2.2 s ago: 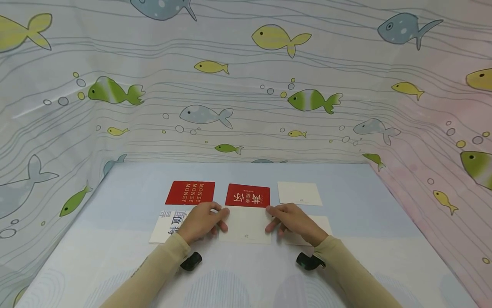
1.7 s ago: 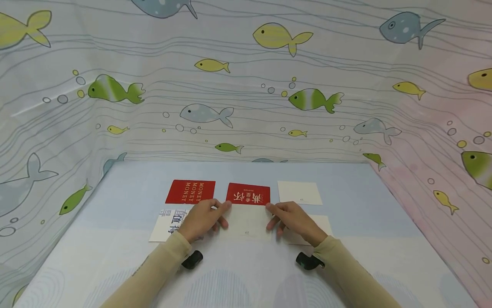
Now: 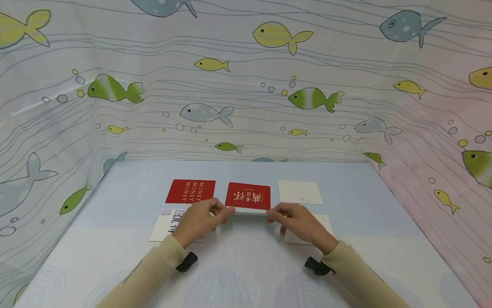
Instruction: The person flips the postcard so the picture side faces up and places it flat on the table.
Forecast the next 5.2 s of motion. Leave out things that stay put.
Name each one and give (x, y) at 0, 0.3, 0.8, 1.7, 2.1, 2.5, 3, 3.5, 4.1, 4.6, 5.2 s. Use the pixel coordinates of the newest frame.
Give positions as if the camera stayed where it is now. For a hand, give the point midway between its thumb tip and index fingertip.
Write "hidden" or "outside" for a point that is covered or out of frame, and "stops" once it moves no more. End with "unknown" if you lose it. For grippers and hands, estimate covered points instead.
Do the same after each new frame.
white postcard with blue circles: (250, 212) (250, 220) (248, 228) (247, 233) (247, 232) (247, 230) stops
left hand: (225, 215) (226, 225) (227, 237) unknown
right hand: (264, 217) (265, 225) (264, 236) (262, 245) (262, 243) (262, 240) (263, 238) (264, 236) (265, 235) (269, 228) (290, 215)

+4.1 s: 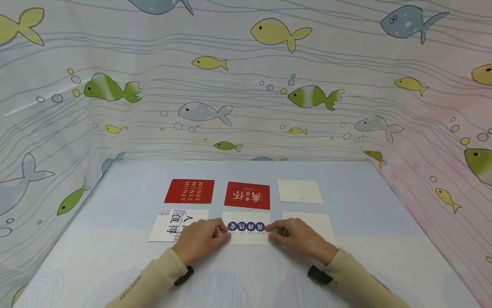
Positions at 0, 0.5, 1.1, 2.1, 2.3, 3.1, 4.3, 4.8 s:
left hand: (224, 237) (225, 228) (238, 209) (266, 188) (270, 185) (279, 184) (278, 186) (277, 180)
right hand: (264, 235) (269, 228) (290, 215) (313, 199) (312, 196) (313, 189) stops

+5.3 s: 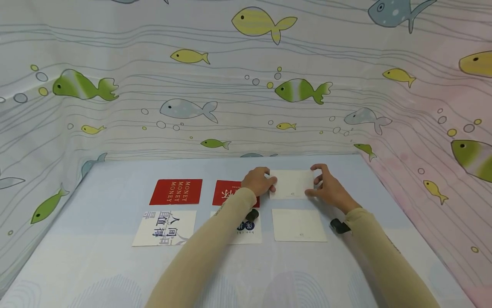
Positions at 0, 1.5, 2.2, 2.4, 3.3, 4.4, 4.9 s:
left hand: (269, 176) (272, 173) (274, 173) (275, 173) (276, 192) (275, 199) (274, 197)
right hand: (305, 181) (307, 178) (307, 176) (307, 176) (308, 191) (304, 197) (303, 195)

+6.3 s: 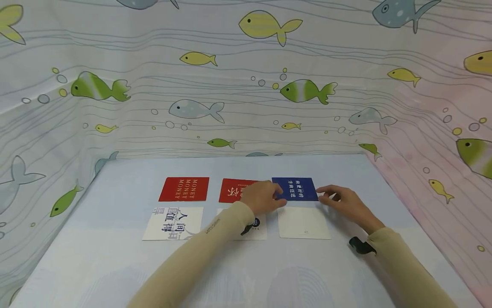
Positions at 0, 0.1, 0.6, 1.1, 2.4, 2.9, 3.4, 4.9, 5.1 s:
left hand: (280, 199) (281, 202) (279, 219) (279, 217) (279, 208) (279, 208) (280, 209) (290, 225) (288, 235)
right hand: (315, 197) (315, 199) (319, 213) (316, 218) (321, 212) (322, 214) (321, 213) (327, 223) (327, 230)

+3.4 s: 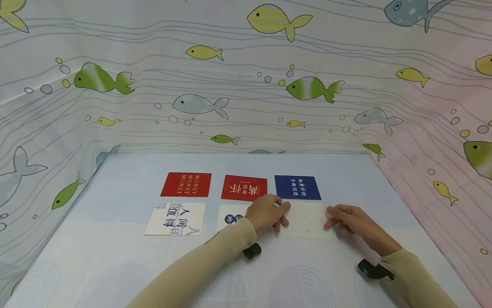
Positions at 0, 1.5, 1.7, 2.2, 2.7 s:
left hand: (283, 208) (293, 224) (291, 234) (291, 239) (289, 232)
right hand: (324, 213) (330, 223) (330, 230) (326, 235) (325, 229)

